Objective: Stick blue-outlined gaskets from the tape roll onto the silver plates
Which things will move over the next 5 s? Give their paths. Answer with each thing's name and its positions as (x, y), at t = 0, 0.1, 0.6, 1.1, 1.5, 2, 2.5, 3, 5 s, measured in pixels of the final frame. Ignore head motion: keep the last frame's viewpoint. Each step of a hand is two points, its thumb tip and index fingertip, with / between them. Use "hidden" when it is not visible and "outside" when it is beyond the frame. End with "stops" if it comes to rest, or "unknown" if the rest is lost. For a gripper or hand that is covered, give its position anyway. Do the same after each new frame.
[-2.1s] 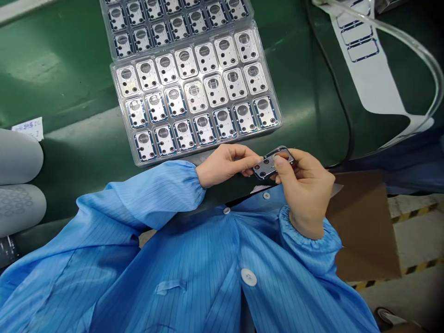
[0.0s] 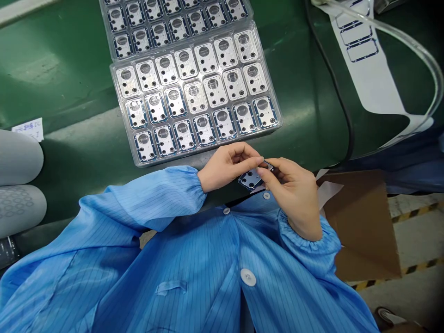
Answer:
silver plate with blue gasket: (255, 176) (255, 176) (256, 178) (256, 186) (200, 93) (190, 96) (194, 94) stops
white gasket backing tape strip: (373, 79) (373, 79) (373, 79) (373, 79) (373, 79) (373, 79) (373, 79) (420, 83) (373, 78)
left hand: (273, 162)/(257, 163) (274, 161)/(255, 165) (277, 160)/(257, 167) (273, 171)/(263, 171) (199, 79)/(197, 81) (179, 108)/(197, 102) (263, 151)/(287, 142) (353, 198)/(360, 178) (283, 146)/(281, 135)
right hand: (258, 169)/(256, 167) (258, 169)/(256, 169) (257, 171)/(257, 169) (266, 169)/(262, 181) (312, 159)/(288, 159) (368, 172)/(340, 170) (367, 157)/(358, 161) (406, 181)/(391, 174) unknown

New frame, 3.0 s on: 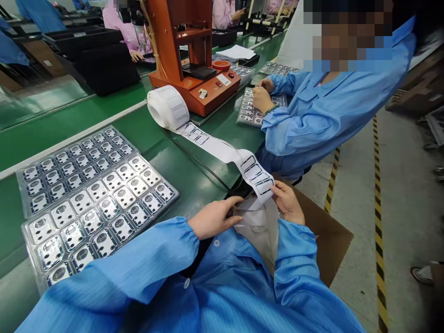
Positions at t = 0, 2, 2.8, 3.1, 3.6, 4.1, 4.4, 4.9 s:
silver plate: (124, 196) (124, 196) (139, 208) (172, 221) (177, 219) stops
blue-outlined gasket: hidden hidden (191, 206) (185, 215) (181, 217) stops
white gasket backing tape strip: (225, 152) (204, 162) stops
left hand: (242, 219)/(244, 201) (175, 217)/(178, 207) (138, 212)/(139, 200) (172, 221)/(174, 213) (173, 221)/(177, 215) stops

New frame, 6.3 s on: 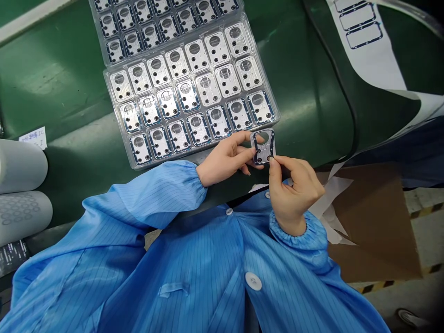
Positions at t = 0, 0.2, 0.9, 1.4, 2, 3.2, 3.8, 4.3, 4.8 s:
right hand: (273, 162)/(271, 160) (274, 162)/(272, 160) (275, 162)/(272, 162) (274, 173)/(275, 170) (272, 163)/(275, 162) stops

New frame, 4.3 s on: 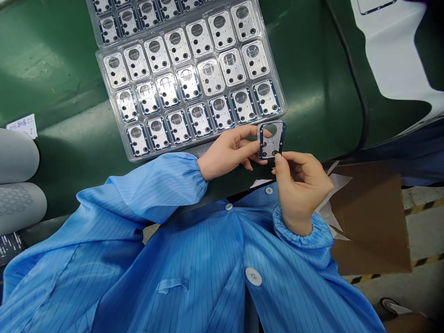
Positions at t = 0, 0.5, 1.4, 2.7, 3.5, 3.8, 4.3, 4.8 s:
silver plate: (271, 140) (270, 140) (269, 139) (271, 146) (272, 150) (271, 151) (271, 149) (270, 146)
blue-outlined gasket: (272, 141) (271, 140) (270, 139) (271, 146) (272, 150) (271, 151) (271, 149) (270, 146)
left hand: (273, 143)/(273, 139) (275, 142)/(272, 139) (274, 140)/(271, 137) (274, 148)/(276, 142) (267, 149)/(280, 146) (264, 149)/(280, 146) (271, 160)/(270, 149) (271, 157)/(266, 149)
right hand: (278, 159)/(277, 158) (279, 158)/(275, 157) (281, 164)/(280, 149) (282, 150)/(284, 137) (290, 144)/(286, 128) (293, 138)/(278, 136) (292, 140)/(282, 131) (287, 146)/(292, 126)

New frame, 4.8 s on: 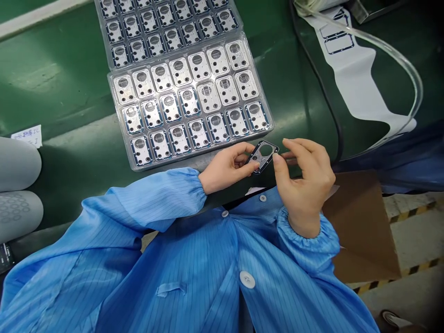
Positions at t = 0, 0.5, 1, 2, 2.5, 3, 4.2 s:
right hand: (276, 157)/(280, 140) (267, 158)/(264, 142) (269, 173)/(259, 164) (279, 164)/(275, 139) (279, 165)/(275, 140) (279, 171)/(279, 149) (276, 161)/(275, 160)

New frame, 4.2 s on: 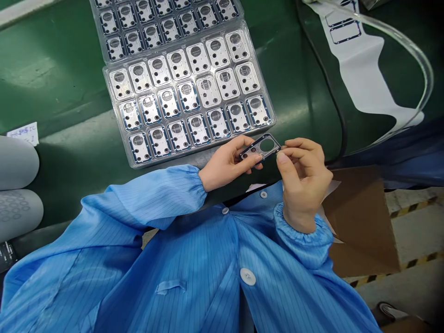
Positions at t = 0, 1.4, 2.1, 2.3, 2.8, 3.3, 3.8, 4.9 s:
silver plate: (260, 150) (260, 150) (260, 150) (260, 150) (261, 150) (272, 147) (277, 146) (260, 165)
blue-outlined gasket: (261, 150) (260, 150) (260, 150) (260, 150) (261, 150) (272, 147) (277, 146) (260, 165)
left hand: (270, 158)/(257, 153) (270, 156)/(257, 154) (272, 160)/(258, 155) (272, 160)/(259, 154) (274, 159)/(258, 154) (269, 159)/(263, 150) (268, 152)/(269, 153) (273, 152)/(256, 162)
right hand: (278, 157)/(277, 157) (280, 152)/(279, 155) (280, 152)/(279, 156) (279, 152)/(278, 157) (291, 148)/(284, 149) (282, 149)/(280, 162) (284, 148)/(283, 162) (266, 164)/(272, 176)

